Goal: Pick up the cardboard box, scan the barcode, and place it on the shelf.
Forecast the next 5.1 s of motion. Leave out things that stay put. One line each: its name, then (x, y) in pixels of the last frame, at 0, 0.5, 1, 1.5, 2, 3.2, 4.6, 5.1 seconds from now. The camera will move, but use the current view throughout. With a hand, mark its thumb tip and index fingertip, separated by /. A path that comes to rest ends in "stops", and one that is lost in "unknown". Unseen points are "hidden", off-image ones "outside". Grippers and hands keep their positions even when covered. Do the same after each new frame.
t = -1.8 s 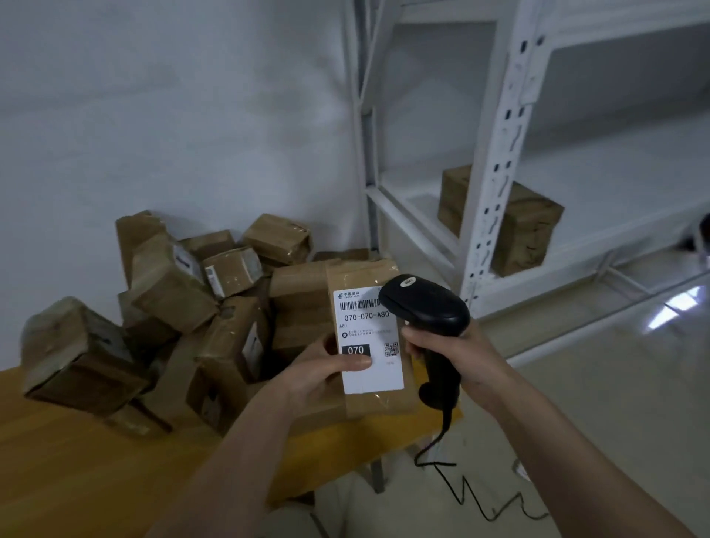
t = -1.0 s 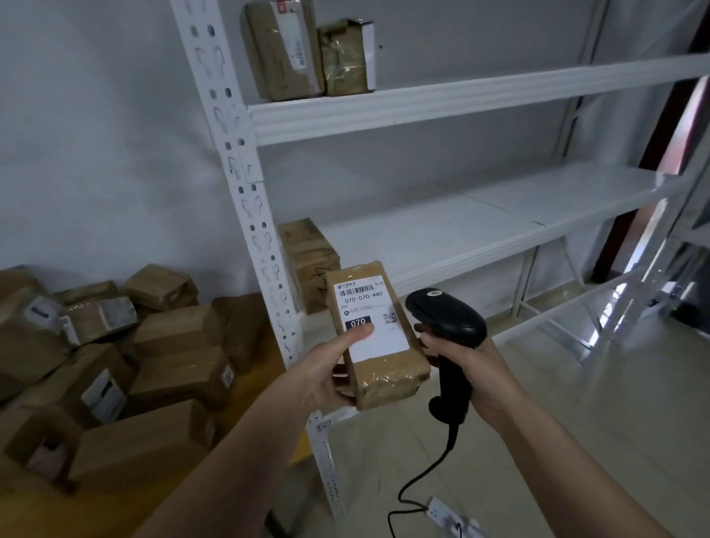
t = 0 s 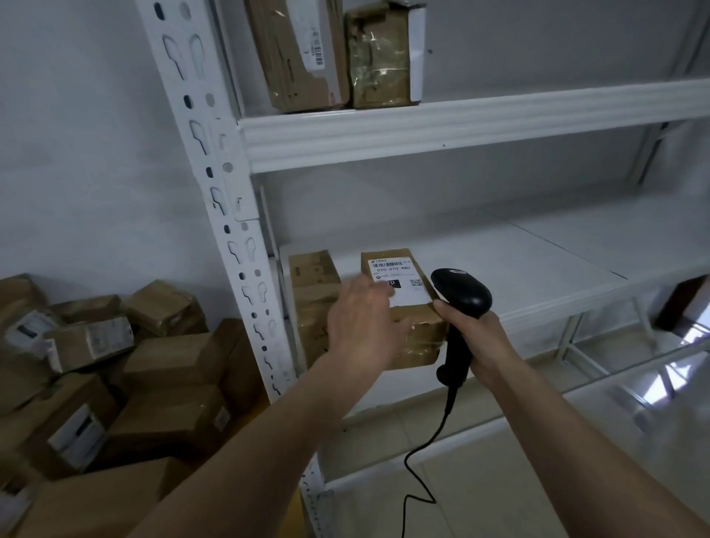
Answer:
black handheld barcode scanner: (461, 311) (423, 295) (443, 290) (250, 413) (120, 497) (150, 483) (116, 401) (141, 370)
small taped cardboard box with 070 label: (402, 305) (376, 301) stops
plain cardboard box with small label: (94, 501) (94, 501) (94, 501) (94, 501) (94, 501) (98, 530) (48, 479) (58, 381)
left hand: (413, 313)/(390, 283) (372, 324)/(343, 284) (362, 308)/(364, 308) (215, 428)/(215, 425) outside (127, 504)/outside (1, 459)/(35, 424) outside/(13, 422)
right hand: (434, 303)/(436, 299) (398, 290)/(399, 288) (413, 286)/(424, 279) (207, 429)/(221, 400) (75, 521)/(100, 507) (113, 496)/(138, 483) (59, 442)/(103, 402) (94, 374)/(133, 357)

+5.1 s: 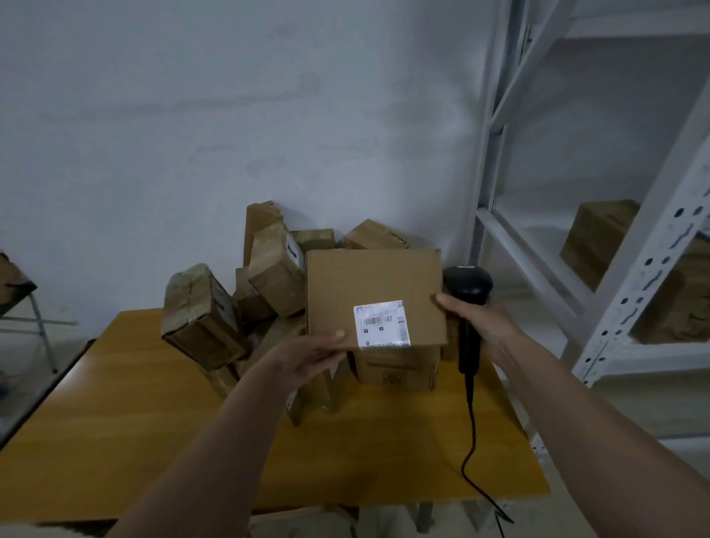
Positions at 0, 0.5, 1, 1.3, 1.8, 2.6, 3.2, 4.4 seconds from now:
black handheld barcode scanner: (468, 303) (418, 313) (420, 317) (429, 313) (478, 374) outside outside outside
plain cardboard box with small label: (375, 300) (344, 263) (344, 260) (351, 264) (403, 393) outside outside outside
left hand: (346, 340)/(338, 328) (332, 310)/(298, 293) (331, 307)/(299, 289) (333, 307)/(305, 288) (378, 336)/(358, 328) outside/(704, 499) outside outside
right hand: (434, 299)/(444, 289) (387, 318)/(395, 326) (389, 323)/(390, 316) (394, 319)/(405, 306) (440, 371)/(455, 384) outside outside outside

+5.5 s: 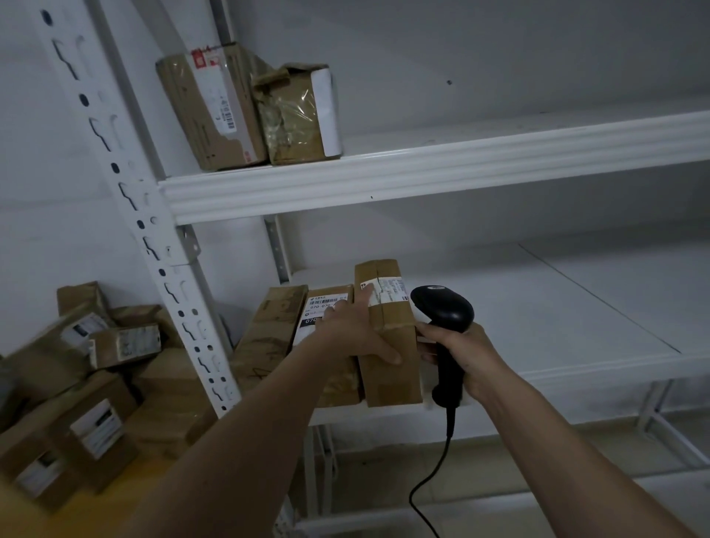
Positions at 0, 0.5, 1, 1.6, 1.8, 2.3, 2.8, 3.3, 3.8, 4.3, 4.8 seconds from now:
black handheld barcode scanner: (446, 325) (437, 336) (309, 390) (38, 528) outside (51, 428) (99, 388) (96, 399) (67, 421) (89, 400) (58, 385)
plain cardboard box with small label: (387, 331) (374, 324) stops
large flat taped cardboard box with 070 label: (89, 427) (89, 427) (89, 427) (89, 427) (89, 427) (89, 427) (91, 423) (75, 450) (40, 473) (59, 359) (75, 361)
left hand: (400, 361)/(369, 282) (371, 316)/(365, 294) (233, 377)/(247, 376) outside outside outside (56, 430)/(33, 408) (39, 435)/(44, 424) outside outside/(9, 405) (14, 419)/(49, 408)
right hand: (413, 327)/(418, 325) (404, 340)/(408, 342) (271, 401)/(279, 400) outside outside (15, 442)/(27, 443) (71, 395)/(82, 395) (72, 404)/(81, 406) (39, 426)/(60, 423) (59, 388)/(101, 388) (17, 388)/(50, 377)

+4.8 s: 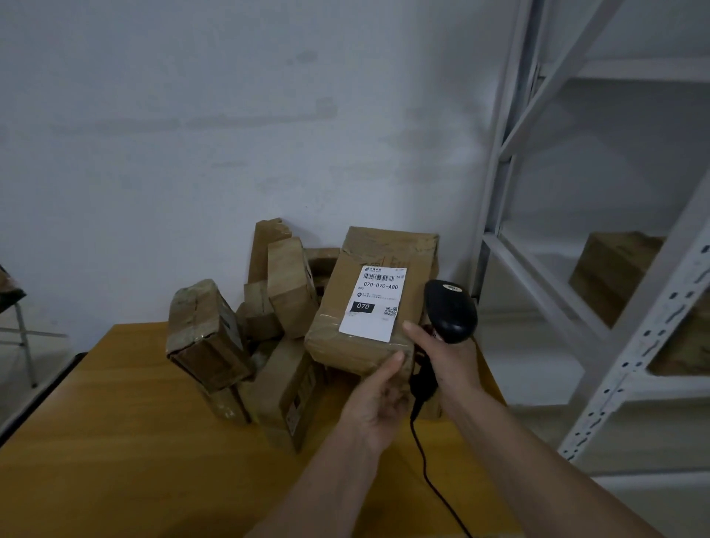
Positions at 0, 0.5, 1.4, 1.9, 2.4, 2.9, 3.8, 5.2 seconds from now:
black handheld barcode scanner: (446, 327) (469, 324) (441, 333) (440, 338) (519, 396) outside hidden outside
large flat taped cardboard box with 070 label: (374, 302) (387, 312) (362, 292) (364, 292) (454, 347) outside outside outside
left hand: (413, 361)/(407, 351) (365, 353)/(341, 351) (368, 345)/(324, 321) (372, 348)/(331, 320) (436, 412)/(406, 361) outside/(637, 487) outside outside
right hand: (399, 327)/(413, 317) (424, 342)/(439, 311) (409, 335)/(415, 332) (409, 341)/(413, 328) (482, 383)/(495, 377) outside outside outside

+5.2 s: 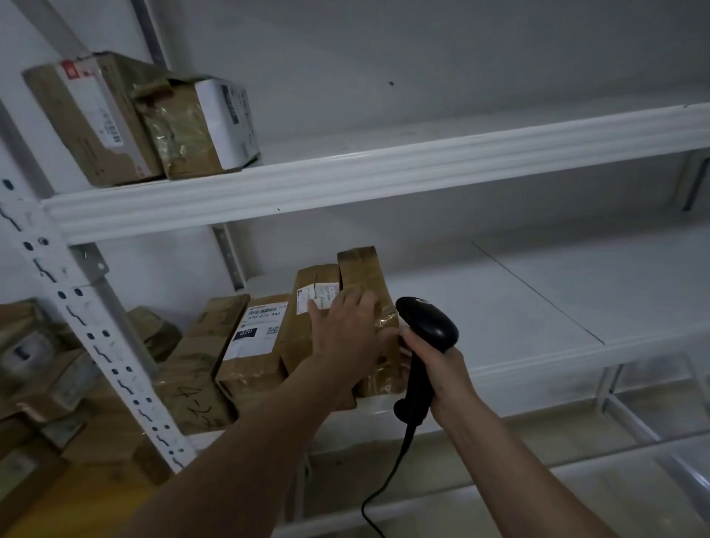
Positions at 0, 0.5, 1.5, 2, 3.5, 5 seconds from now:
black handheld barcode scanner: (424, 342) (436, 348) outside outside (2, 381) outside
large flat taped cardboard box with 070 label: (372, 319) (369, 316) (327, 305) stops
left hand: (398, 323)/(376, 299) (388, 346)/(368, 289) outside outside outside outside
right hand: (394, 329)/(397, 335) (408, 341)/(412, 345) outside outside outside outside

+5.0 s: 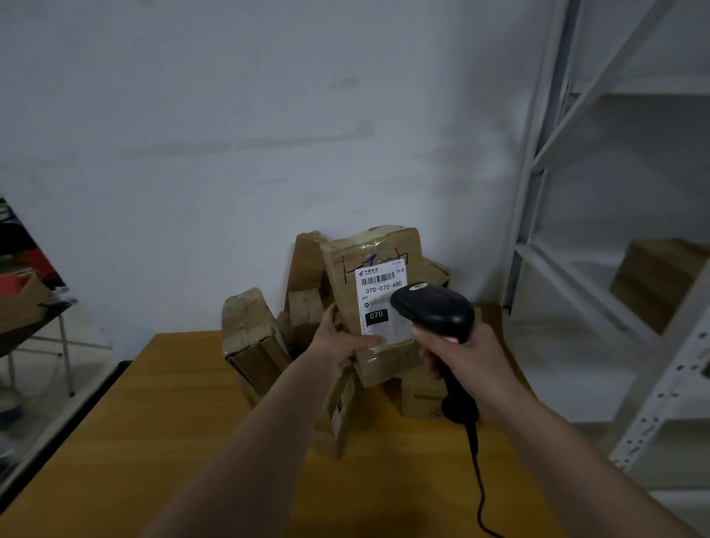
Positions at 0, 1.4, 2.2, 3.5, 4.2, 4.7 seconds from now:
black handheld barcode scanner: (444, 331) (579, 409) hidden hidden outside outside
cardboard box with marker writing and 070 label: (379, 305) (450, 386) outside hidden outside outside
left hand: (386, 344)/(343, 304) (458, 437)/(412, 376) outside/(685, 529) unknown
right hand: (413, 333)/(416, 331) (536, 408)/(542, 400) unknown

